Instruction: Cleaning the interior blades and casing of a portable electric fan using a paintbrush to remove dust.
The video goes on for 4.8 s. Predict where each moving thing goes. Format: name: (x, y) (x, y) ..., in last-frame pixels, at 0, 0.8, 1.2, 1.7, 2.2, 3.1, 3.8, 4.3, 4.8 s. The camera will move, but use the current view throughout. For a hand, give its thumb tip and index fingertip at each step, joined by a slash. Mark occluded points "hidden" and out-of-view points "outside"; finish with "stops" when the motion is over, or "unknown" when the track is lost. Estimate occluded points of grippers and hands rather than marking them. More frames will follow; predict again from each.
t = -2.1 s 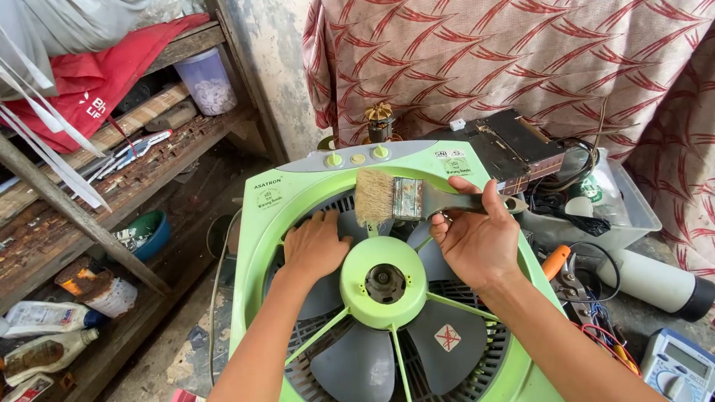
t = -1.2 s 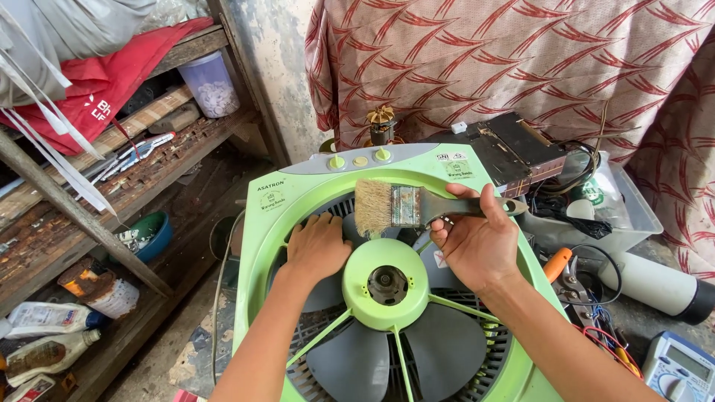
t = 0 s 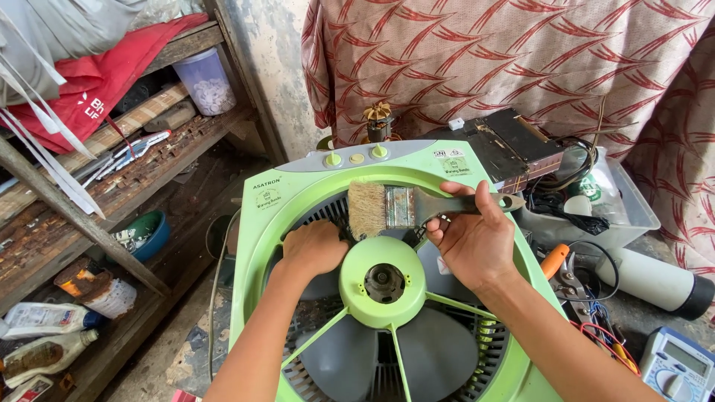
paintbrush with dark green handle: (428, 205) (427, 207) (427, 208) (427, 207) (428, 208) (423, 210) (406, 226) stops
left hand: (336, 245)/(330, 257) (338, 240)/(331, 234) (339, 243)/(328, 239) (338, 243)/(331, 229) (345, 239)/(327, 248) (341, 234)/(330, 240) (333, 243)/(331, 242) (331, 247)/(327, 252) (329, 245)/(329, 238)
right hand: (485, 186)/(446, 189) (486, 186)/(445, 190) (484, 186)/(444, 191) (483, 185)/(444, 189) (484, 186)/(445, 191) (476, 184)/(438, 190) (422, 209)/(411, 210) stops

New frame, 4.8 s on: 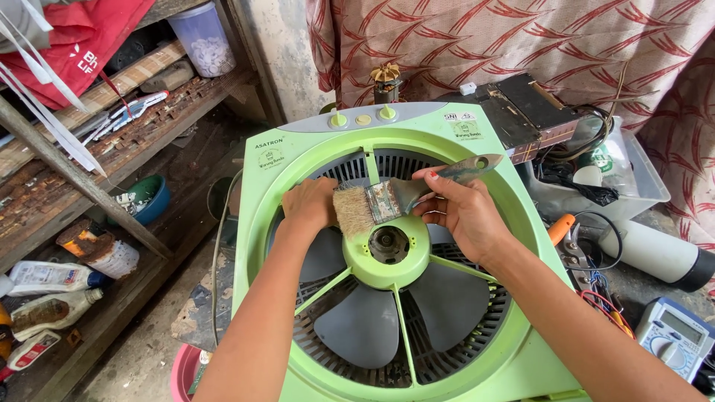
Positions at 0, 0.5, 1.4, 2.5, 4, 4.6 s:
paintbrush with dark green handle: (411, 192) (409, 193) (412, 192) (426, 194) (411, 219) (434, 184)
left hand: (332, 210)/(332, 203) (328, 213)/(334, 204) (328, 209)/(325, 218) (342, 199)/(330, 218) stops
right hand: (428, 174)/(415, 176) (427, 175)/(413, 176) (430, 173)/(414, 176) (424, 180)/(424, 181) (418, 197)/(407, 198) (439, 171)/(432, 170)

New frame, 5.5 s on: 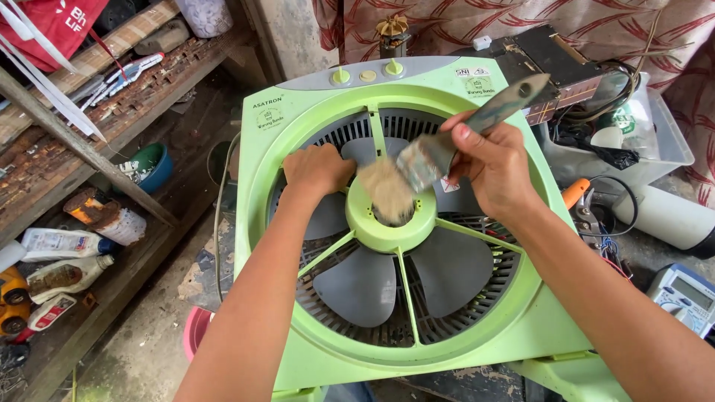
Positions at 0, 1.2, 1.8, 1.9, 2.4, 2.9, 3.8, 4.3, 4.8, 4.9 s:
paintbrush with dark green handle: (447, 148) (449, 145) (440, 152) (463, 134) (505, 116) (501, 122) (482, 127) (486, 123) (482, 128) (468, 138)
right hand: (454, 124)/(444, 128) (463, 121)/(451, 124) (444, 133)/(438, 130) (465, 118)/(458, 118) (499, 106)/(496, 101) (487, 113)/(483, 115) (459, 137)/(467, 128) (462, 135)/(476, 125) (464, 135)/(478, 127) (449, 151)/(453, 137)

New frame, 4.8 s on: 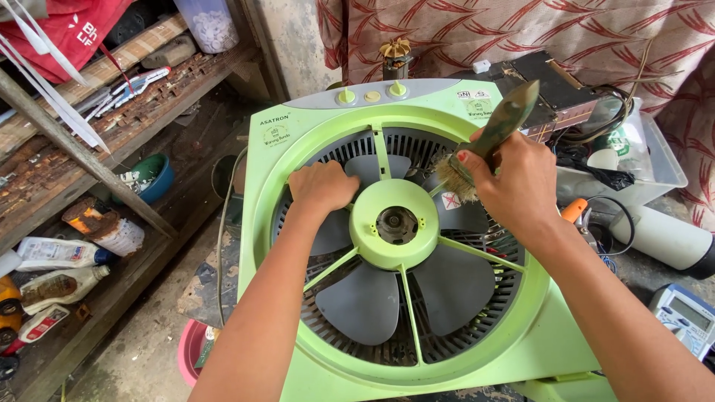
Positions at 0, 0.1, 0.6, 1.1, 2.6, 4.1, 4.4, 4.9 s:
paintbrush with dark green handle: (484, 147) (471, 157) (477, 151) (496, 141) (467, 167) (480, 157) (453, 175) (467, 163)
right hand: (467, 155)/(479, 146) (452, 169)/(457, 156) (457, 161)/(462, 154) (471, 151)/(477, 139) (448, 170)/(451, 162) (458, 164)/(460, 154) (437, 180)/(436, 171) (445, 172)/(446, 160)

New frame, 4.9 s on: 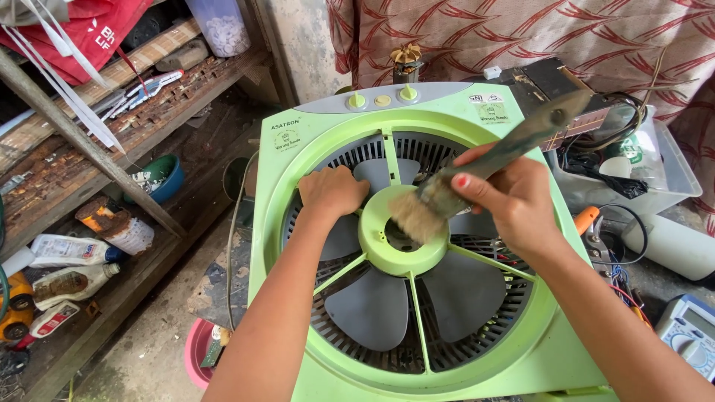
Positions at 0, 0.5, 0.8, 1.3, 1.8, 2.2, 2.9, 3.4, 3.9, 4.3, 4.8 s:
paintbrush with dark green handle: (478, 170) (470, 177) (434, 213) (464, 184) (360, 296) (351, 306) (361, 285) (356, 311) (356, 299) (355, 302) (362, 275)
right hand: (455, 178)/(456, 166) (445, 187)/(444, 175) (418, 230)/(414, 213) (438, 199)/(434, 182) (355, 320)/(354, 308) (344, 336)/(343, 322) (363, 310)/(361, 291) (370, 346)/(376, 343) (358, 321)/(368, 312) (360, 329)/(376, 318) (359, 302)/(374, 295)

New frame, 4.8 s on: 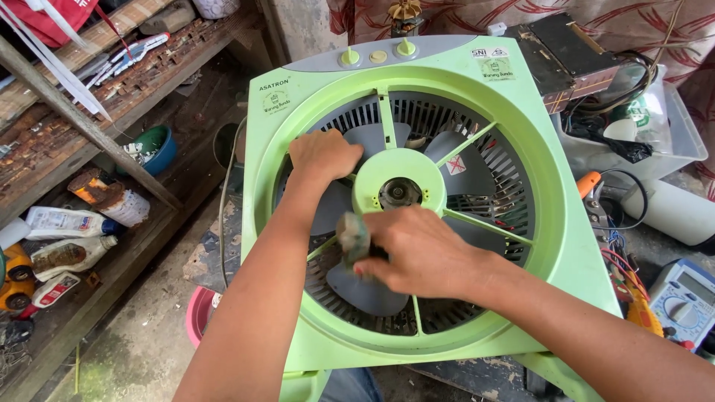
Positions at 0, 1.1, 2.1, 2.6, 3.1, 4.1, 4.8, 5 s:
paintbrush with dark green handle: (354, 239) (354, 276) (362, 233) (352, 248) (349, 277) (354, 242) (351, 277) (355, 242)
right hand: (352, 266)/(366, 259) (362, 303)/(370, 289) (363, 252)/(387, 251) (354, 279)/(378, 271) (356, 309)/(385, 286) (353, 273)/(373, 266) (363, 301)/(382, 285) (362, 262)/(380, 252)

